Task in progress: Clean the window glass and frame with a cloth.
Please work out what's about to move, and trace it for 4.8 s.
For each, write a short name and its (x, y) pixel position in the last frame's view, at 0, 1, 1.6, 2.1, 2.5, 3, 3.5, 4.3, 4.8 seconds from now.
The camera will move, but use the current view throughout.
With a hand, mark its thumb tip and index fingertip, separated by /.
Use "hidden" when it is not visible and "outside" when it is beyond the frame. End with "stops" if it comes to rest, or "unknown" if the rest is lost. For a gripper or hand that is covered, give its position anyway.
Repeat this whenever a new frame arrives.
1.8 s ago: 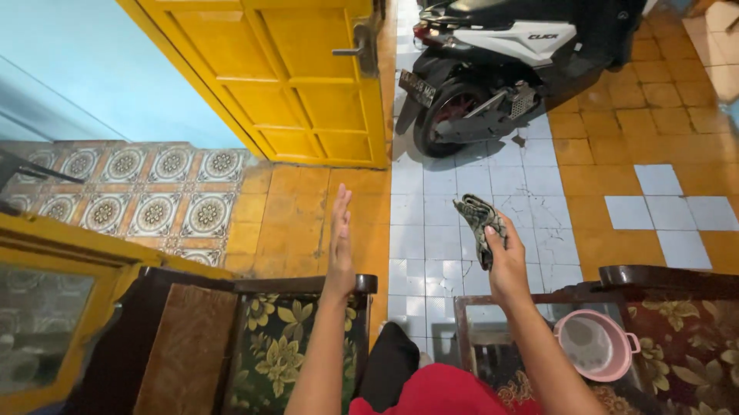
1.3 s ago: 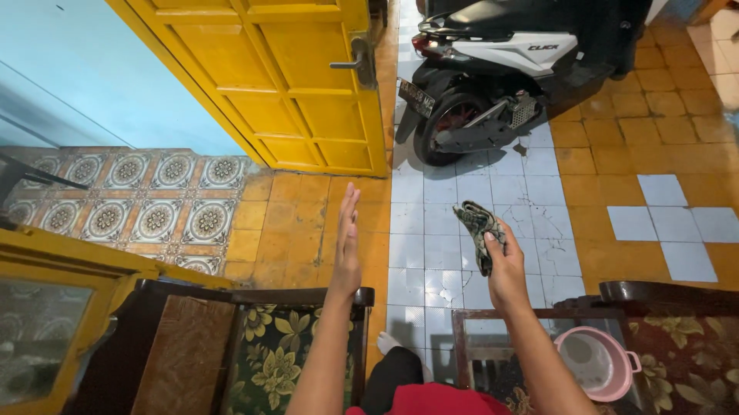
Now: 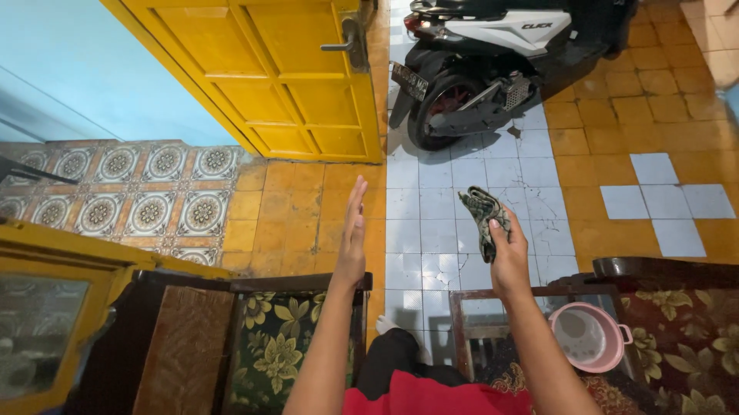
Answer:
green checkered cloth: (486, 217) (516, 183) (564, 166) (586, 147) (610, 138) (639, 145) (653, 267) (601, 343) (594, 349)
left hand: (358, 215)/(364, 182) (374, 132)/(391, 115) (446, 91)/(461, 81) (488, 66)/(501, 61) (523, 43)/(536, 42) (601, 27)/(621, 33) (699, 142)/(714, 166) (607, 316)/(612, 326) (557, 337)/(582, 346)
right hand: (494, 221)/(491, 203) (521, 190)/(528, 179) (570, 170)/(577, 160) (592, 152)/(597, 144) (615, 141)/(622, 136) (643, 150)/(656, 147) (627, 269)/(643, 279) (585, 346)/(577, 346) (585, 346)/(600, 354)

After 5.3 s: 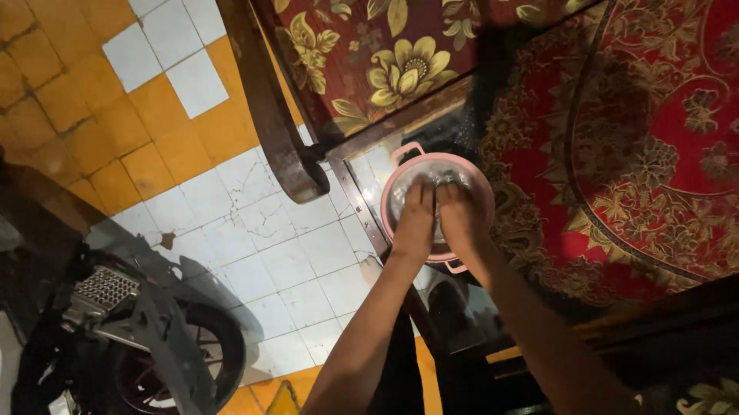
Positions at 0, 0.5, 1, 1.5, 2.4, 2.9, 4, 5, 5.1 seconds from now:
green checkered cloth: (442, 184) (444, 215) (441, 222) (440, 220) (444, 211) (437, 207) (439, 194) (439, 206) (438, 208)
left hand: (424, 217)/(431, 182) (437, 221)/(435, 205) (426, 223)/(416, 221) (428, 217)/(418, 213) (442, 228)/(445, 180) (423, 214)/(423, 209) (438, 208)/(430, 182) (418, 185)/(436, 180) (418, 187)/(432, 181)
right hand: (447, 206)/(442, 194) (437, 234)/(452, 180) (469, 233)/(463, 213) (444, 252)/(462, 186) (446, 220)/(437, 186) (446, 197)/(439, 188) (447, 201)/(450, 179) (441, 178)/(450, 168) (445, 183)/(453, 169)

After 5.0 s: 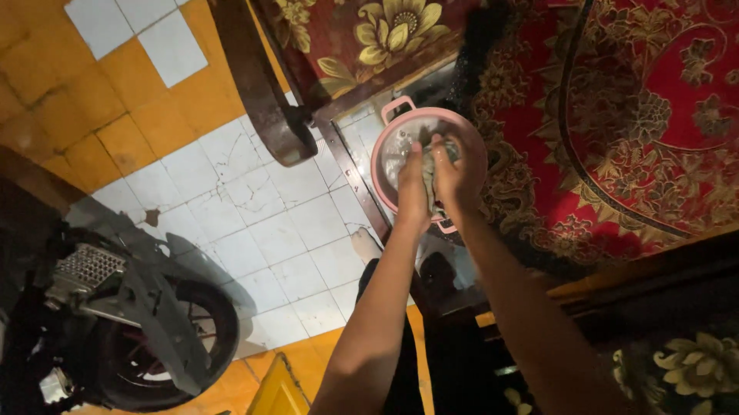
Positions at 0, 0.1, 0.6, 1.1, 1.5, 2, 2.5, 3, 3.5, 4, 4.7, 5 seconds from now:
green checkered cloth: (432, 171) (431, 173) (454, 207) (131, 391) outside outside outside outside outside outside outside outside
left hand: (410, 150)/(428, 145) (410, 151)/(424, 146) (323, 248)/(358, 183) outside outside outside outside outside outside outside outside outside
right hand: (434, 140)/(442, 131) (438, 144)/(446, 131) (433, 204)/(468, 163) outside/(123, 317) outside outside outside outside outside outside unknown

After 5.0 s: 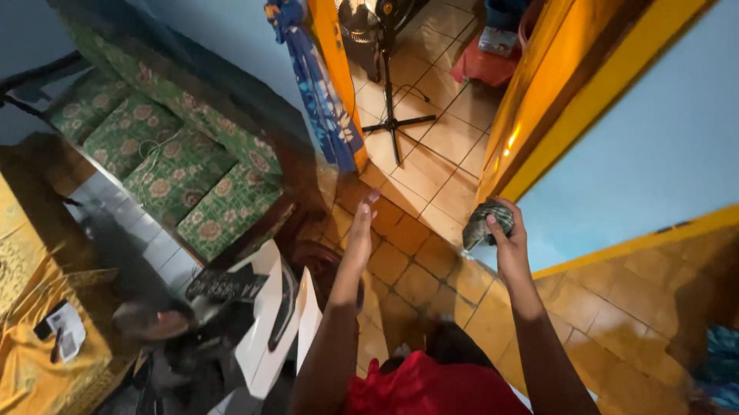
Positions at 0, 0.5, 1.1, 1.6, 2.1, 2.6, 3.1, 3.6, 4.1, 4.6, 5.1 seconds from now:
green checkered cloth: (486, 224) (459, 134) (391, 96) (356, 83) (362, 39) (392, 7) outside outside outside outside outside
left hand: (364, 205)/(372, 192) (356, 139)/(364, 131) (344, 128)/(340, 123) (346, 85)/(344, 84) (356, 35)/(342, 33) (383, 17)/(379, 9) outside outside outside outside outside
right hand: (490, 217)/(495, 201) (461, 129)/(461, 114) (392, 88)/(388, 80) (365, 82)/(361, 78) (371, 28)/(367, 42) (394, 4)/(390, 6) outside outside outside outside outside

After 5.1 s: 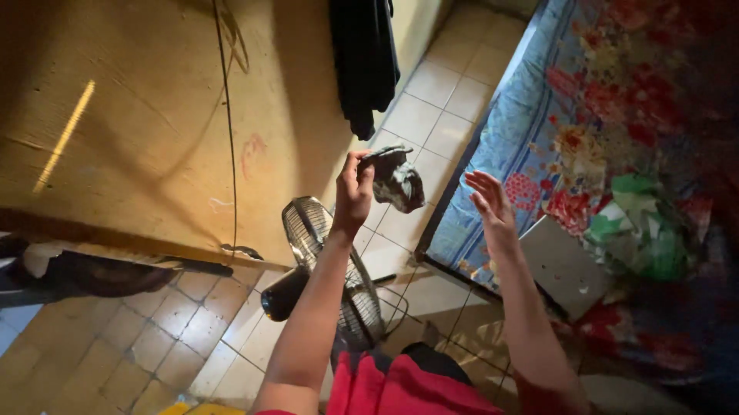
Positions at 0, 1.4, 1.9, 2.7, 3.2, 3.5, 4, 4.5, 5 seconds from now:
green checkered cloth: (394, 178) outside outside outside outside outside outside outside outside
left hand: (368, 167)/(370, 157) outside outside outside outside outside outside outside outside
right hand: (475, 194)/(475, 174) (515, 2)/outside outside outside outside outside outside outside outside

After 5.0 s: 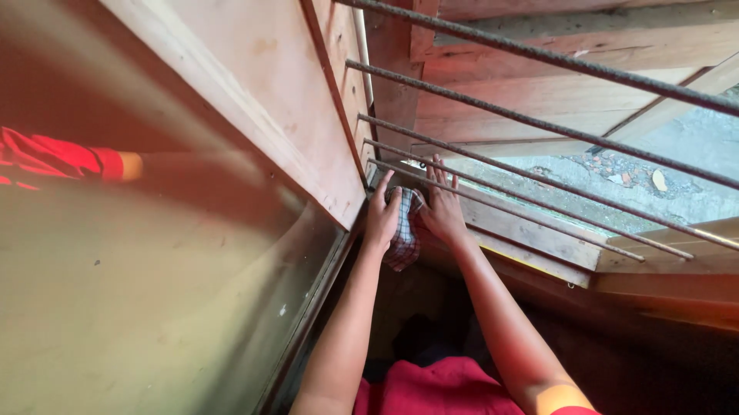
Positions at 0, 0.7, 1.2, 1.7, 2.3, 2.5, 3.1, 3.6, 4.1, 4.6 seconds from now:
green checkered cloth: (403, 228) (408, 244) (381, 328) (254, 408) (153, 407) (128, 400) (154, 353) (179, 329) (148, 330) (156, 318)
wooden window shutter: (554, 81) outside stops
wood-framed glass window sash: (162, 231) (162, 231) (162, 231) (115, 232) (118, 225) (112, 225) (125, 194) (123, 181) (92, 171) (74, 141)
left hand: (399, 189)/(394, 169) (404, 215)/(409, 204) (347, 318)/(349, 287) outside outside outside outside outside outside outside
right hand: (416, 193)/(431, 160) (428, 228)/(420, 209) (384, 328)/(375, 305) outside outside outside (137, 380)/(139, 362) (117, 386)/(83, 382) (108, 375)/(67, 372) (125, 360)/(81, 352)

